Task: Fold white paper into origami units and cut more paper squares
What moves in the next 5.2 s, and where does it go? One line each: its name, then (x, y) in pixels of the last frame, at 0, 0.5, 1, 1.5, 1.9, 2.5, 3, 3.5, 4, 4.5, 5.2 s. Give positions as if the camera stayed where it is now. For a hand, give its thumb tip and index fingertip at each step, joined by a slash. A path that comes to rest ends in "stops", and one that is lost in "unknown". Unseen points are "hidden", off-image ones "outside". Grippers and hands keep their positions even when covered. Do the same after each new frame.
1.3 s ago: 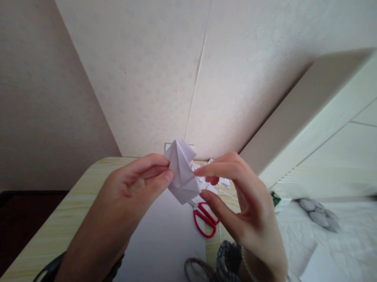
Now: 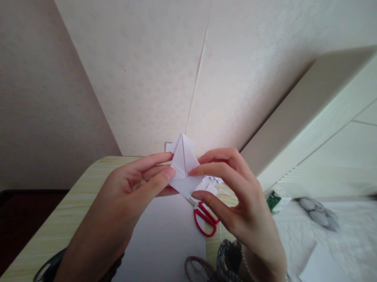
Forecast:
white folded paper origami unit: (185, 167) (187, 169) (188, 171) (190, 166) (191, 174) (204, 167) (195, 166) (197, 171) (198, 175) (198, 175) (202, 175)
left hand: (180, 167)/(177, 154) (191, 180)/(182, 162) (197, 186)/(192, 166) (186, 168)/(187, 161) (177, 178)/(186, 174) (141, 167)/(145, 165) (191, 176)/(185, 136) (183, 173)/(194, 163) (192, 189)/(191, 167) (194, 186)/(189, 166) (195, 186)/(190, 168)
right hand: (191, 190)/(189, 176) (193, 192)/(192, 183) (195, 192)/(194, 188) (196, 192)/(184, 182) (200, 178)/(190, 178) (210, 172)/(205, 171) (205, 174)/(195, 172) (222, 176)/(202, 175) (205, 195)/(200, 190) (206, 194)/(202, 191) (214, 191)/(209, 194)

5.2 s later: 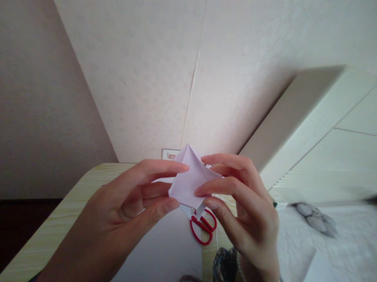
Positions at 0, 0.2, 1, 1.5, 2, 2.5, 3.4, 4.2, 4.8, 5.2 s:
white folded paper origami unit: (192, 180) (190, 178) (187, 169) (187, 168) (184, 167) (187, 167) (186, 168) (190, 173) (191, 171) (187, 172)
left hand: (185, 190)/(181, 174) (188, 195)/(182, 174) (175, 186)/(185, 167) (173, 183)/(179, 170) (169, 181)/(174, 162) (177, 180)/(168, 144) (180, 179)/(167, 147) (178, 186)/(171, 168) (182, 185)/(177, 166) (183, 183)/(175, 163)
right hand: (202, 196)/(198, 198) (203, 191)/(197, 195) (198, 187)/(189, 186) (197, 181)/(194, 185) (191, 185)/(216, 163) (194, 183)/(211, 165) (187, 185)/(196, 198) (189, 185)/(198, 205) (192, 185)/(194, 206) (185, 186)/(191, 206)

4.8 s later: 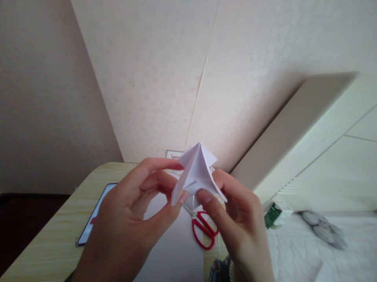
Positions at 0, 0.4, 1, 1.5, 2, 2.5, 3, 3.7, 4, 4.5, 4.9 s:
white folded paper origami unit: (198, 175) (193, 176) (206, 178) (206, 182) (199, 182) (204, 184) (200, 186) (199, 190) stops
left hand: (189, 189)/(184, 170) (190, 187)/(182, 167) (192, 184)/(185, 161) (190, 190)/(184, 177) (201, 194)/(187, 162) (194, 188)/(188, 166) (193, 190)/(191, 172) (197, 196)/(197, 174) (200, 198)/(199, 174) (193, 200)/(203, 173) (189, 197)/(200, 173)
right hand: (198, 189)/(200, 210) (192, 190)/(197, 210) (202, 193)/(213, 221) (192, 193)/(194, 214) (196, 197)/(193, 220) (203, 198)/(224, 151) (207, 196)/(209, 190) (200, 198)/(206, 212) (201, 199)/(208, 212) (203, 198)/(209, 210) (202, 198)/(207, 208)

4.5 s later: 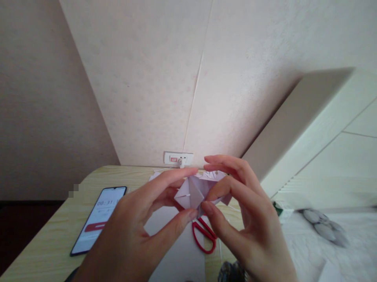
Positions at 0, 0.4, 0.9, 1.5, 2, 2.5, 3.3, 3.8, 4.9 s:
white folded paper origami unit: (199, 193) (198, 193) (198, 191) (195, 190) (195, 190) (192, 189) (195, 188) (197, 185) (197, 190)
left hand: (192, 203)/(202, 174) (188, 201)/(199, 174) (188, 201)/(198, 175) (185, 196)/(197, 178) (188, 198)/(198, 179) (183, 197)/(193, 174) (186, 198)/(197, 176) (189, 197)/(195, 173) (187, 203)/(198, 177)
right hand: (202, 201)/(209, 214) (201, 202)/(207, 212) (204, 202)/(210, 212) (203, 201)/(205, 209) (204, 200)/(208, 208) (199, 198)/(201, 206) (203, 197)/(207, 204) (201, 200)/(201, 209) (199, 201)/(205, 210)

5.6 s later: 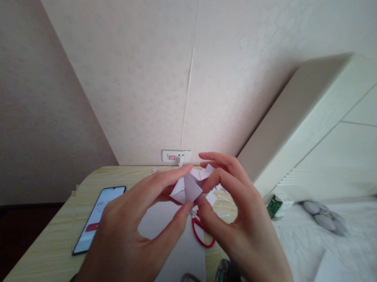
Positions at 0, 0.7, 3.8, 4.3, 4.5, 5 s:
white folded paper origami unit: (191, 185) (190, 182) (188, 184) (186, 184) (185, 184) (187, 202)
right hand: (198, 195)/(202, 203) (192, 193)/(197, 203) (200, 198)/(197, 204) (202, 195)/(197, 197) (215, 188)/(210, 179) (199, 198)/(193, 203)

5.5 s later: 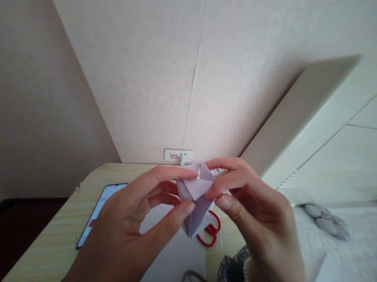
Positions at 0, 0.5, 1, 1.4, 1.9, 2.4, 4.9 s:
white folded paper origami unit: (195, 197) (198, 195) (196, 200) (198, 203) stops
left hand: (186, 197)/(197, 177) (184, 200)/(202, 185) (188, 200)/(201, 185) (185, 201)/(202, 188) (191, 202)/(204, 190) (191, 200)/(206, 190) (189, 206)/(202, 194)
right hand: (209, 191)/(206, 203) (209, 201)/(213, 219) (216, 198)/(216, 210) (213, 201)/(219, 214) (210, 202)/(218, 202) (210, 202)/(214, 204) (216, 223)/(215, 226)

